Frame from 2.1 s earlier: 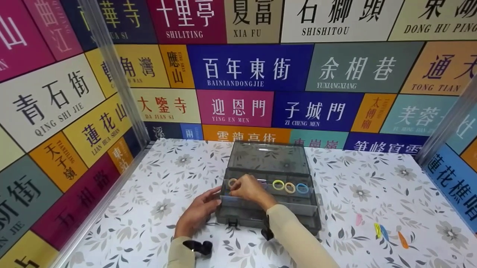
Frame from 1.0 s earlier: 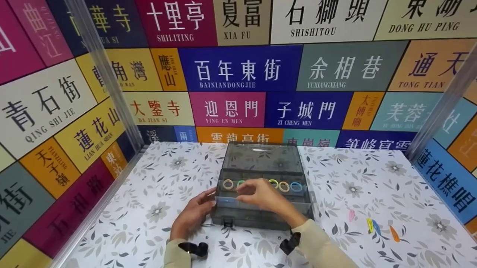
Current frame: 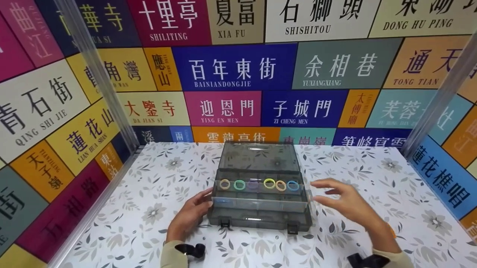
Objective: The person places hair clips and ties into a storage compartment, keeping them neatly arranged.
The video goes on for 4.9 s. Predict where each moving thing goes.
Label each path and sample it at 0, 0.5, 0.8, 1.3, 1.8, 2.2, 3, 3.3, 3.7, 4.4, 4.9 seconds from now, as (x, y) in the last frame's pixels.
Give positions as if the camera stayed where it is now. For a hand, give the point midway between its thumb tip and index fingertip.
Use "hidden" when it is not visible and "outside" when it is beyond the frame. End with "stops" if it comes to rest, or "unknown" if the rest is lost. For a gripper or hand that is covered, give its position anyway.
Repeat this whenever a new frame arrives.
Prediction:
pink hair clip: (348, 213) (348, 213) (348, 213) (348, 213) (348, 213) (348, 213) (342, 209) (337, 204) (326, 198) (288, 185) (264, 181)
right hand: (316, 187) (346, 187) (349, 191) (350, 200) (350, 205) (348, 204) (343, 200) (339, 193) (328, 187) (290, 178) (268, 175)

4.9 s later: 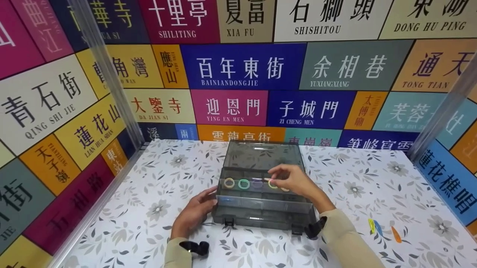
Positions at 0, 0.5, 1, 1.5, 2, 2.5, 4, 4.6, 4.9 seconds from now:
pink hair clip: (270, 180) (252, 179) (241, 182) (235, 188) (241, 195) (251, 204) (251, 205) (248, 203) (247, 201)
right hand: (274, 175) (257, 175) (246, 178) (242, 184) (244, 188) (251, 189) (263, 195) (261, 194) (257, 193)

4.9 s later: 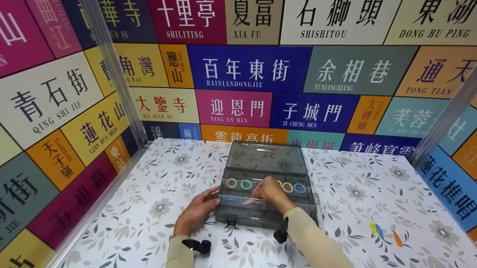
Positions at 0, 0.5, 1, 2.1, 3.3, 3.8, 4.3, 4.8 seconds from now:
right hand: (260, 193) (258, 190) (256, 190) (273, 190) (374, 196) (397, 221) (401, 234) (399, 237)

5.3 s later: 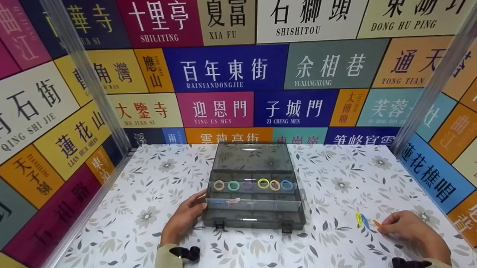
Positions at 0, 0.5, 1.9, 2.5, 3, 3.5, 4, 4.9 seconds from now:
orange hair clip: (377, 224) (377, 223) (335, 205) (302, 197) (275, 190) (257, 187) (249, 188) (247, 198)
right hand: (383, 225) (384, 224) (340, 203) (309, 195) (282, 188) (263, 184) (255, 187) (251, 189)

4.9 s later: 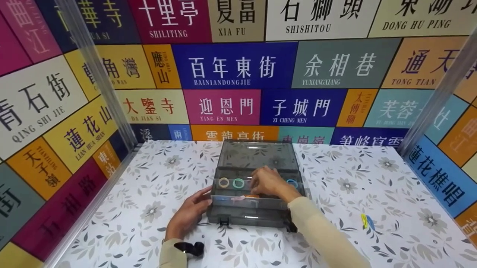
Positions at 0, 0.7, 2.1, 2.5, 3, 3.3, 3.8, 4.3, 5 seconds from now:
blue hair clip: (370, 223) (370, 223) (370, 218) (368, 218) (364, 215) (360, 207) (345, 199) (321, 185) (273, 186)
right hand: (256, 188) (301, 187) (377, 220) (378, 221) (372, 216) (368, 209) (353, 200) (329, 185) (281, 184)

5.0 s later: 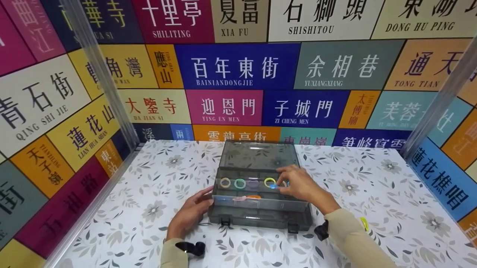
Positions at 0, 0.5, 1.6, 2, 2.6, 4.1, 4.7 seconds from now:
blue hair clip: (274, 187) (266, 193) (267, 199) stops
right hand: (283, 185) (273, 191) (312, 178) (353, 183) (372, 199) (369, 216) (368, 218)

